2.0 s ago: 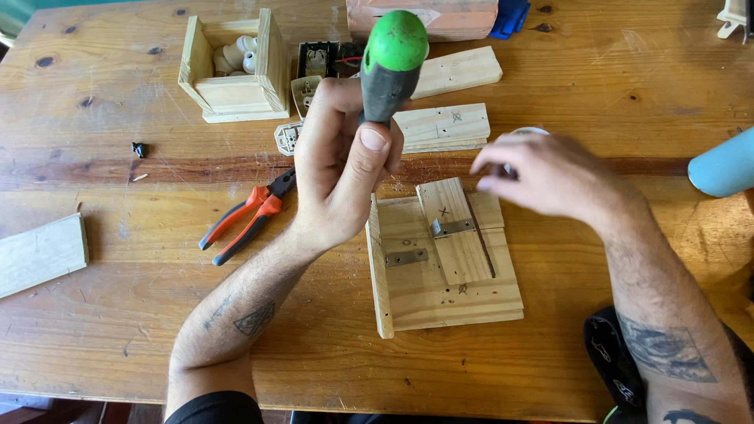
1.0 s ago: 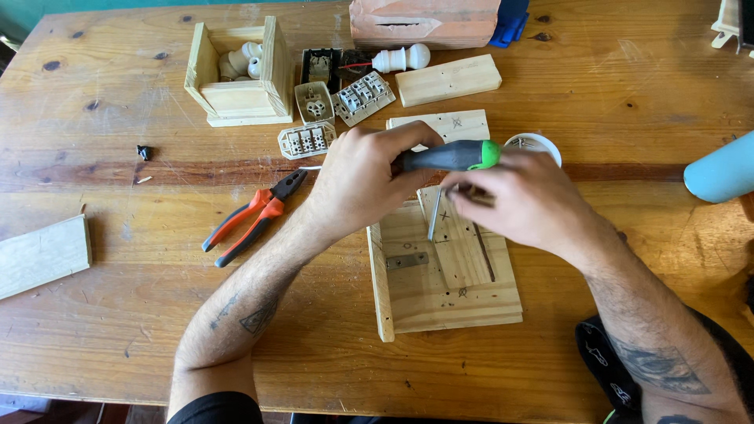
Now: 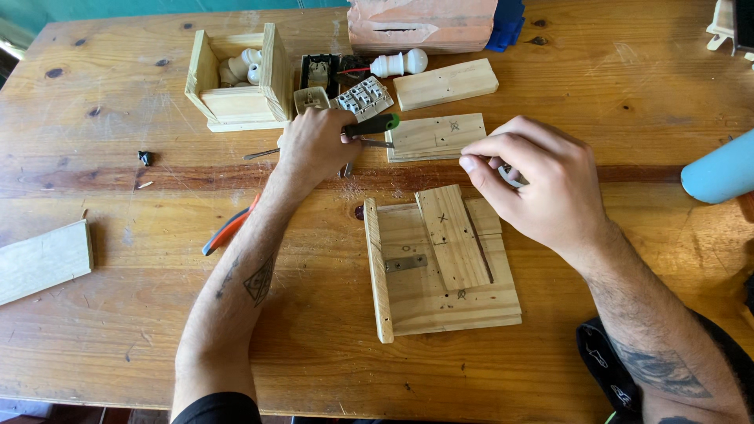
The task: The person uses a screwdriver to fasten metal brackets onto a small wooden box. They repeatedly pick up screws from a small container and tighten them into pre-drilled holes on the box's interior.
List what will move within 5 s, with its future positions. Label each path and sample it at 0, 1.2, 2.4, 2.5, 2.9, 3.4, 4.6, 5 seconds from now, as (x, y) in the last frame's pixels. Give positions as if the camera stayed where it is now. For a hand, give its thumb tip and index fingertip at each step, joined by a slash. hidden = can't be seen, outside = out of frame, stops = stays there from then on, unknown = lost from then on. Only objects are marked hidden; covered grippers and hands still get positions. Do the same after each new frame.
green and black screwdriver: (363, 127) (359, 119) (391, 98) stops
small wooden plank marked X: (454, 237) (454, 237) (434, 223) (429, 218) (430, 204) (467, 223) (426, 134) (435, 130)
left hand: (353, 144)/(351, 137) (358, 129)/(353, 121) (388, 114)/(384, 101) (390, 115)/(381, 105) (391, 116)/(387, 104) (390, 115)/(392, 93) (388, 113)/(386, 104) (388, 112)/(385, 105)
right hand: (464, 155)/(470, 156) (471, 208)/(479, 203) (443, 260)/(443, 200) (437, 254)/(442, 195) (446, 237)/(443, 192) (467, 253)/(475, 205) (428, 153)/(417, 130) (394, 234)/(387, 217)

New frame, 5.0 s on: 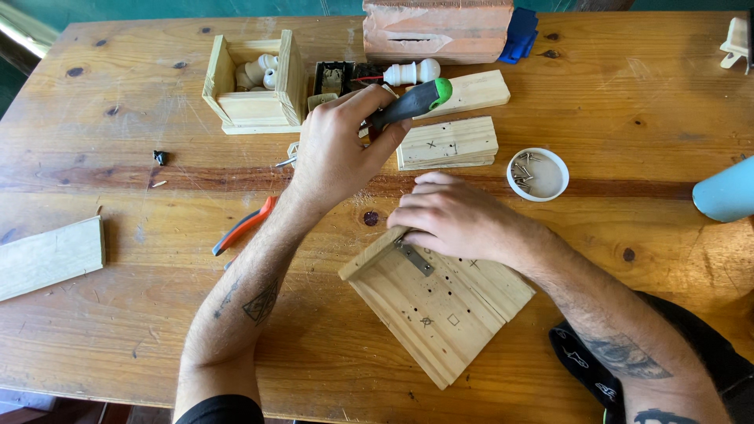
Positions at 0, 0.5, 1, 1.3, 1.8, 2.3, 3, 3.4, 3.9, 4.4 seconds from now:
green and black screwdriver: (405, 106) (410, 107) (411, 108) (411, 108) (411, 108) (412, 108) (412, 109) (413, 109) (415, 110) (428, 123)
wooden box panel with upright side and bracket: (437, 286) (417, 281) (425, 284) (429, 285) (427, 287) stops
left hand: (401, 121)/(398, 114) (403, 123)/(402, 114) (405, 124)/(402, 114) (405, 124)/(403, 114) (404, 122)/(403, 114) (404, 124)/(402, 116) (406, 126)/(403, 116) (405, 126)/(403, 117) (406, 125)/(405, 119) (434, 154)/(433, 164)
right hand: (401, 240)/(395, 224) (439, 228)/(432, 207) (427, 226)/(418, 204) (417, 224)/(408, 204) (423, 225)/(413, 205) (424, 226)/(413, 208) (428, 231)/(414, 197) (430, 232)/(421, 199) (428, 227)/(412, 193) (424, 225)/(411, 194)

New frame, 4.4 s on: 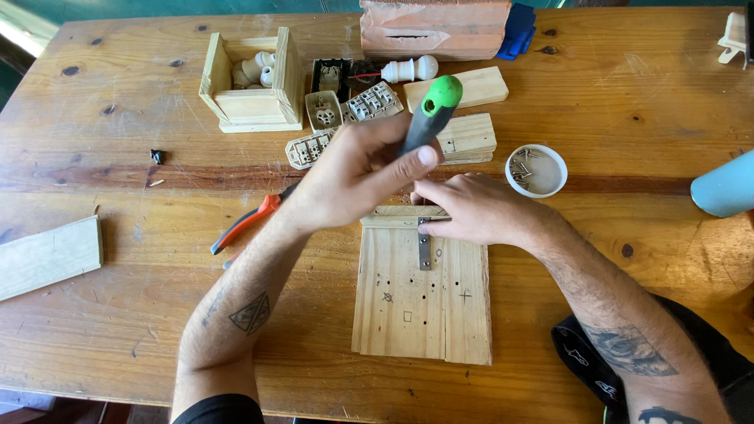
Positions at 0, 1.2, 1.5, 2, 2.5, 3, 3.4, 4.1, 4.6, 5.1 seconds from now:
green and black screwdriver: (426, 121) (439, 190) (442, 188) (443, 194) (443, 186) (452, 192) (433, 183) (446, 177) (444, 187) (447, 188)
left hand: (433, 152)/(431, 162) (451, 222)/(434, 205) (455, 224)/(434, 205) (462, 233)/(430, 208) (460, 226)/(430, 202) (464, 237)/(430, 213) (449, 230)/(413, 207) (456, 221)/(446, 176) (436, 207)/(457, 151) (450, 226)/(456, 151)
right hand: (423, 224)/(410, 193) (433, 219)/(441, 212) (436, 220)/(447, 213) (439, 226)/(456, 215) (441, 222)/(459, 216) (437, 206)/(464, 155) (428, 190)/(433, 166) (433, 182)/(455, 172) (448, 193)/(447, 176) (451, 192)/(445, 165)

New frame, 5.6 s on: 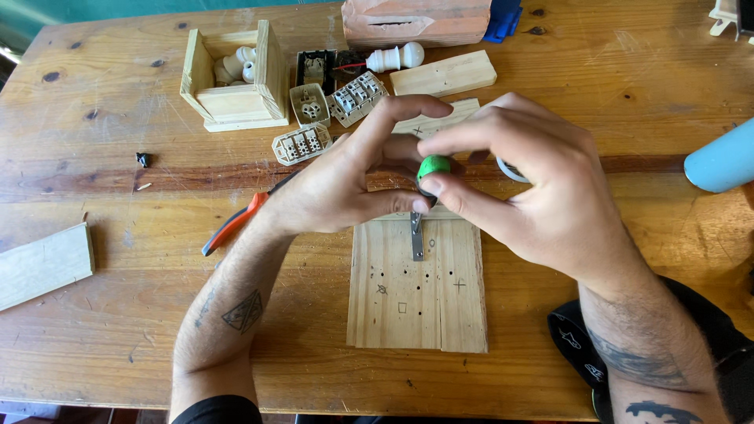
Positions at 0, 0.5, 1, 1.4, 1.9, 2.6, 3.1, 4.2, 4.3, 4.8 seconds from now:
green and black screwdriver: (432, 175) (425, 171) (424, 178) (426, 168) (421, 175) (427, 168) (447, 198) (447, 201) (457, 207) (461, 207)
left hand: (429, 206)/(442, 117) (418, 196)/(442, 119) (434, 204)/(445, 118) (430, 203)/(448, 110) (439, 206)/(443, 120) (434, 211)/(433, 152) (416, 219)/(434, 205) (428, 209)/(419, 215) (421, 175)/(423, 158) (421, 136)/(427, 128)
right hand: (425, 174)/(426, 152) (428, 170)/(422, 144) (425, 176)/(412, 153) (427, 170)/(412, 144) (413, 188)/(392, 156) (396, 199)/(383, 180) (412, 214)/(401, 165) (417, 229)/(415, 189) (457, 220)/(426, 174) (437, 233)/(430, 178)

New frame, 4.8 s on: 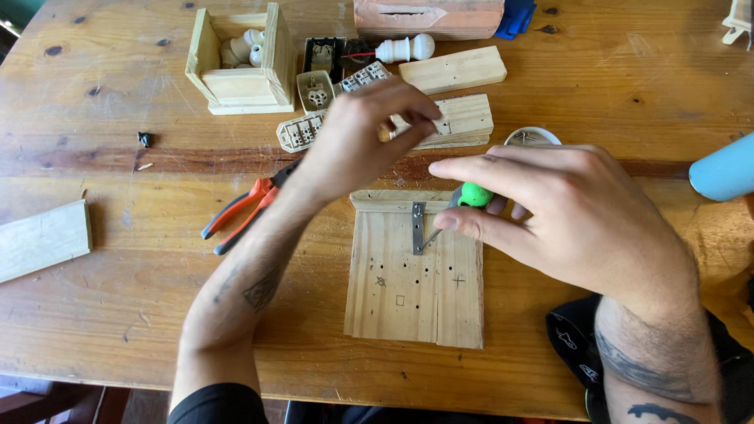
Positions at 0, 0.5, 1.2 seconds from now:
green and black screwdriver: (468, 200) (489, 202) (473, 197)
left hand: (430, 127)/(436, 119) (529, 133)/(536, 142) (472, 140)/(517, 127)
right hand: (442, 225)/(437, 170) (465, 227)/(462, 174) (456, 218)/(439, 140)

